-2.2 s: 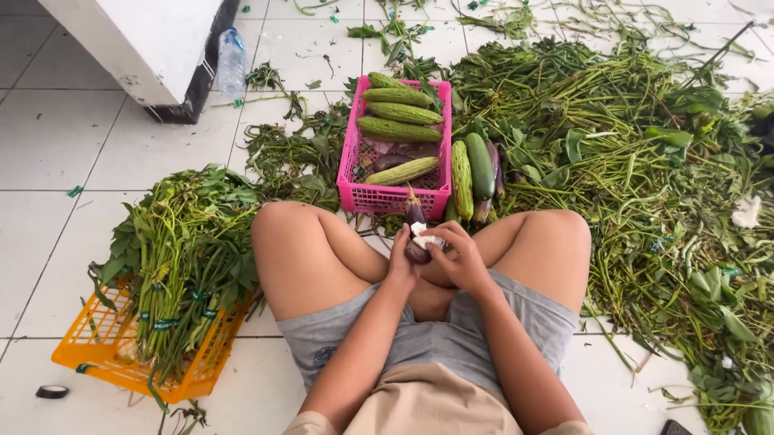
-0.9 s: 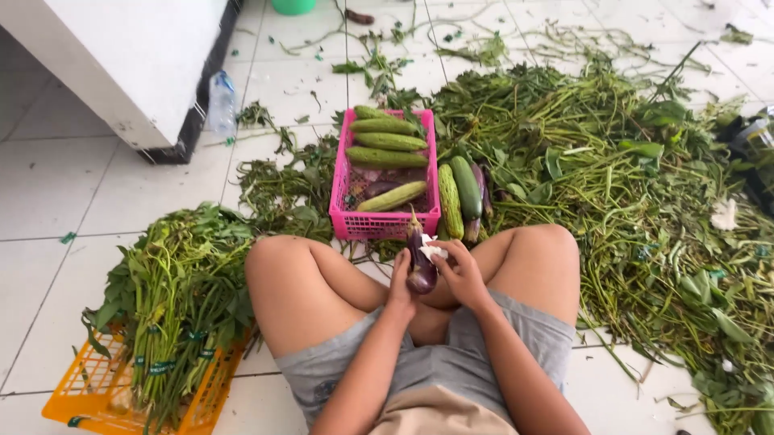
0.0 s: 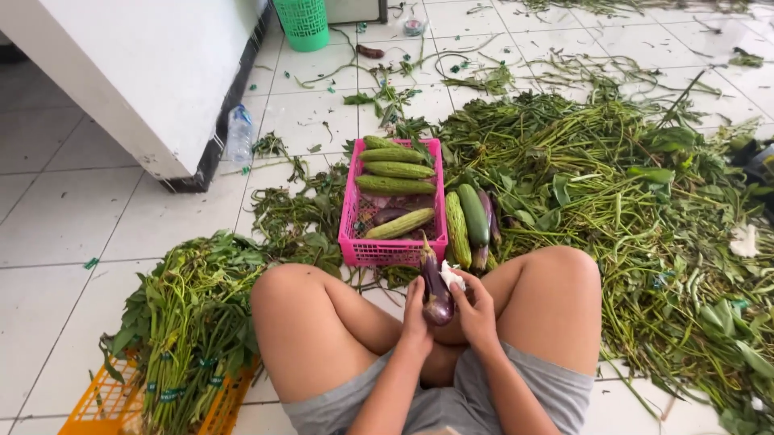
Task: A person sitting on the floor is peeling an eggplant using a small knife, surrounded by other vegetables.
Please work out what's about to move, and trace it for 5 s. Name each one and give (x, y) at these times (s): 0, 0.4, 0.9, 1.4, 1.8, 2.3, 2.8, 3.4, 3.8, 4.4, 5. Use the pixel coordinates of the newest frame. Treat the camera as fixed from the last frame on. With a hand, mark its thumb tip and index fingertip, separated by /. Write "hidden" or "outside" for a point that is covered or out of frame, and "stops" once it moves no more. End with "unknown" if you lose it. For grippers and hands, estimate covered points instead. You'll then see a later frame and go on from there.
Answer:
purple eggplant: (433, 285) (437, 286) (447, 296) (436, 293) (422, 278) (414, 275) (420, 278) (429, 279) (424, 280) (424, 302) (433, 308)
crumpled white tissue: (452, 277) (455, 276) (466, 279) (460, 282) (452, 287) (425, 291) (433, 293) (435, 296) (423, 296) (423, 289) (444, 275)
left hand: (417, 275)/(426, 280) (423, 272)/(430, 277) (443, 290)/(453, 285) (439, 289)/(446, 291) (413, 268)/(426, 267) (397, 266)/(424, 272) (404, 263)/(436, 271) (414, 262)/(444, 273) (416, 265)/(439, 275) (411, 270)/(426, 272) (422, 281)/(435, 281)
right hand: (454, 286)/(452, 274) (457, 284)/(456, 272) (469, 288)/(469, 275) (462, 293)/(462, 277) (449, 302)/(450, 285) (429, 311)/(424, 292) (435, 315)/(433, 294) (442, 312)/(435, 301) (427, 312)/(421, 299) (429, 300)/(422, 289) (444, 286)/(441, 274)

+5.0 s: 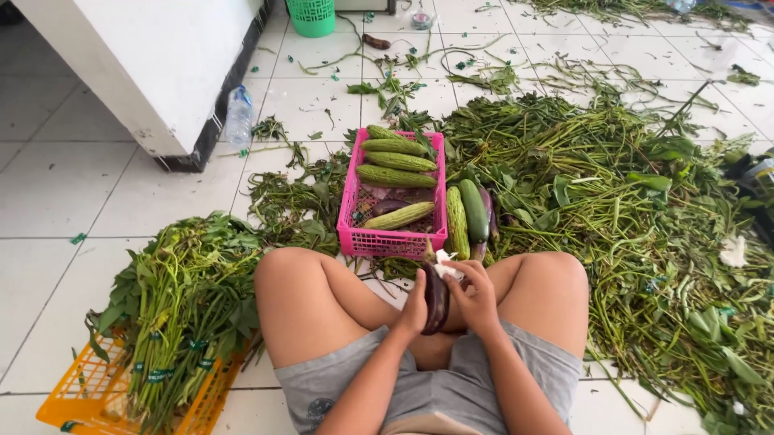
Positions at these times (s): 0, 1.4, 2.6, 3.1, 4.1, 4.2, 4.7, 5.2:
purple eggplant: (434, 297) (431, 288) (437, 292) (433, 296) (422, 269) (416, 266) (408, 264) (399, 267)
crumpled white tissue: (446, 265) (443, 268) (462, 261) (451, 267) (436, 278) (417, 287) (417, 287) (413, 301)
left hand: (424, 270)/(436, 271) (428, 266)/(429, 280) (428, 274)/(441, 283) (417, 275)/(430, 279) (409, 254)/(416, 245) (401, 255)/(412, 249) (394, 260)/(404, 252) (383, 252)/(402, 255)
right hand: (446, 276)/(444, 263) (441, 278)/(440, 266) (454, 271)/(460, 261) (450, 280)/(449, 267) (439, 293)/(436, 279) (425, 302)/(418, 289) (423, 304)/(418, 292) (419, 311)/(413, 303)

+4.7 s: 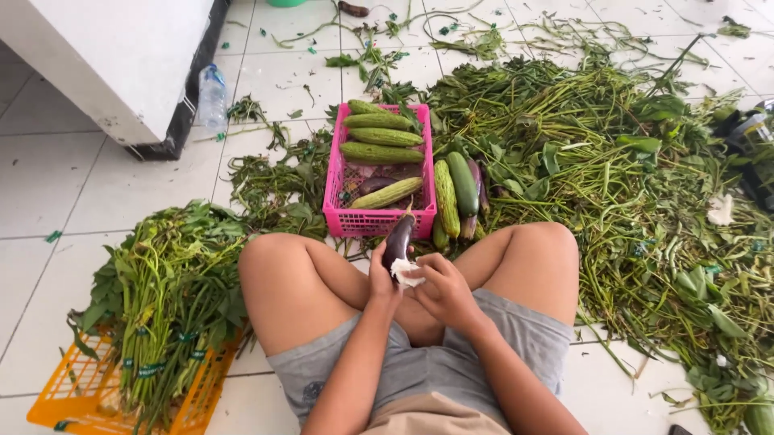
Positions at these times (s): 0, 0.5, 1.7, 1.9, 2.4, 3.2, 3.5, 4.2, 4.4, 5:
purple eggplant: (398, 247) (389, 250) (409, 251) (402, 252) (413, 254) (418, 265) (415, 264) stops
crumpled white tissue: (406, 272) (403, 286) (416, 267) (414, 268) (424, 257) (419, 250) stops
left hand: (383, 243)/(394, 235) (372, 236)/(392, 238) (404, 246)/(404, 234) (400, 247)/(405, 249) (407, 253)/(414, 247) (417, 252)/(420, 249) (422, 250)/(414, 251) stops
right hand: (413, 288)/(408, 277) (409, 296)/(403, 288) (422, 281)/(414, 270) (420, 283)/(414, 272) (425, 270)/(421, 259) (424, 266)/(419, 253) (422, 273)/(419, 258) (423, 273)/(421, 246) stops

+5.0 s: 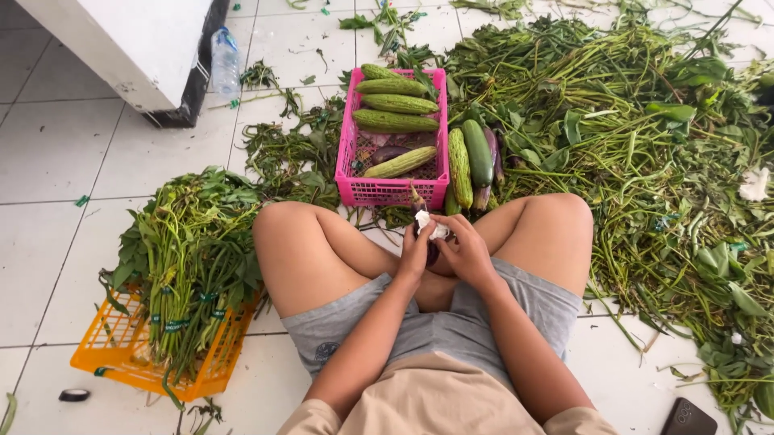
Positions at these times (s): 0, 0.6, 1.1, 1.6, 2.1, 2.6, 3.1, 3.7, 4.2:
purple eggplant: (426, 234) (425, 232) (423, 229) (418, 228) (425, 230) (419, 227) (412, 221) (411, 221) (436, 234)
crumpled white tissue: (429, 225) (438, 220) (437, 217) (429, 224) (436, 217) (428, 223) (420, 236) (420, 237) (450, 213)
left hand: (436, 222)/(427, 221) (431, 219)/(430, 224) (432, 217)/(427, 221) (417, 214)/(417, 219) (433, 215)/(434, 222) (418, 213)/(420, 216) (404, 209)/(414, 212) (395, 210)/(411, 203) (422, 221)/(439, 214)
right hand: (436, 243)/(433, 218) (441, 234)/(439, 221) (442, 231)/(437, 218) (432, 238)/(434, 227) (442, 229)/(441, 220) (434, 234)/(431, 222) (425, 247)/(422, 237) (427, 250)/(424, 237) (450, 222)/(455, 212)

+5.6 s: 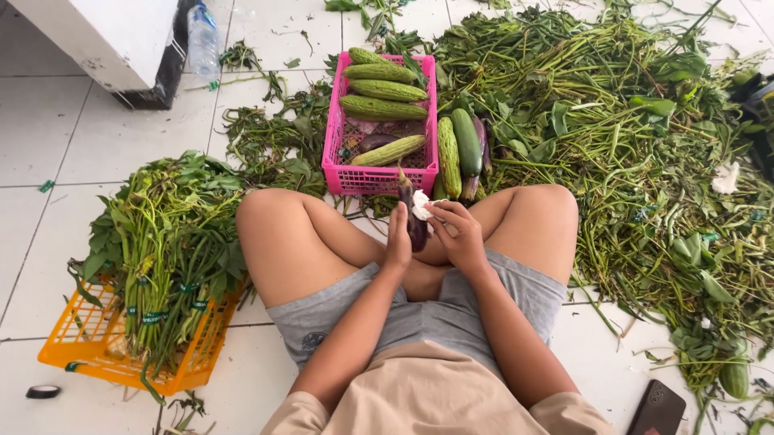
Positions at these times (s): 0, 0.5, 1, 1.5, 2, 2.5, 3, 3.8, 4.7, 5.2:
purple eggplant: (412, 217) (415, 218) (411, 217) (423, 221) (409, 214) (425, 226) (443, 228) (426, 222) (392, 204) (388, 203)
crumpled white tissue: (422, 205) (418, 210) (418, 216) (431, 209) (417, 221) (433, 208) (454, 196) (433, 209) (421, 228) (413, 234)
left hand: (409, 202)/(423, 209) (406, 201)/(414, 200) (401, 203)/(413, 199) (425, 207)/(427, 207) (395, 200)/(409, 194) (413, 209)/(431, 203) (428, 218)/(447, 213) (405, 207)/(428, 201) (369, 190)/(389, 186) (367, 191)/(395, 187)
right hand: (428, 219)/(425, 205) (425, 222)/(422, 210) (416, 228)/(418, 206) (431, 215)/(431, 205) (419, 225)/(417, 214) (435, 214)/(433, 203) (454, 203)/(457, 194) (435, 215)/(435, 210) (423, 232)/(418, 226) (414, 237)/(411, 233)

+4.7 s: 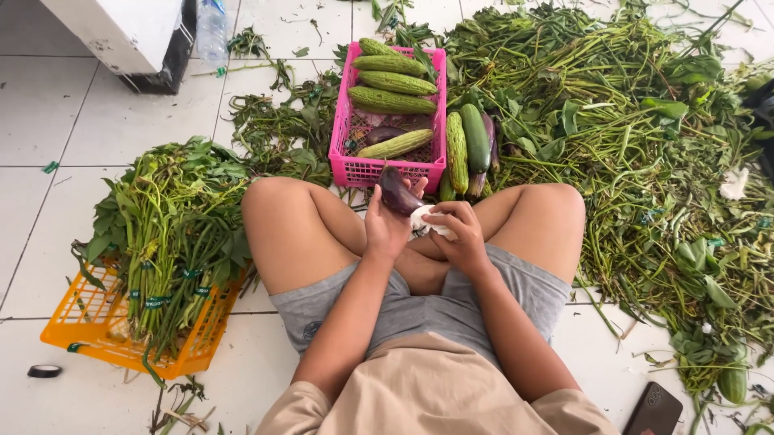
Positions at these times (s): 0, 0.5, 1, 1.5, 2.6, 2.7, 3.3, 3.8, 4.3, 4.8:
purple eggplant: (398, 196) (394, 195) (424, 218) (423, 226) (414, 207) (411, 207) (432, 230) (410, 218) (420, 227) (412, 217)
crumpled white tissue: (427, 221) (419, 227) (447, 199) (435, 208) (413, 231) (413, 228) (454, 195) (419, 220) (437, 203) (426, 213)
left hand: (375, 181)/(395, 177) (373, 182)/(402, 179) (414, 195)/(427, 203) (416, 197)/(424, 205) (401, 198)/(408, 201) (398, 198)/(404, 201) (427, 205)/(433, 210) (401, 198)/(406, 200) (411, 202)/(417, 209) (401, 199)/(407, 205)
right hand: (429, 225)/(424, 219) (419, 230)/(417, 225) (446, 205)/(448, 197) (433, 217)/(436, 209) (416, 239)/(415, 231) (417, 235)/(415, 226) (451, 202)/(459, 194) (418, 229)/(418, 220) (435, 210)/(440, 202) (423, 223)/(424, 214)

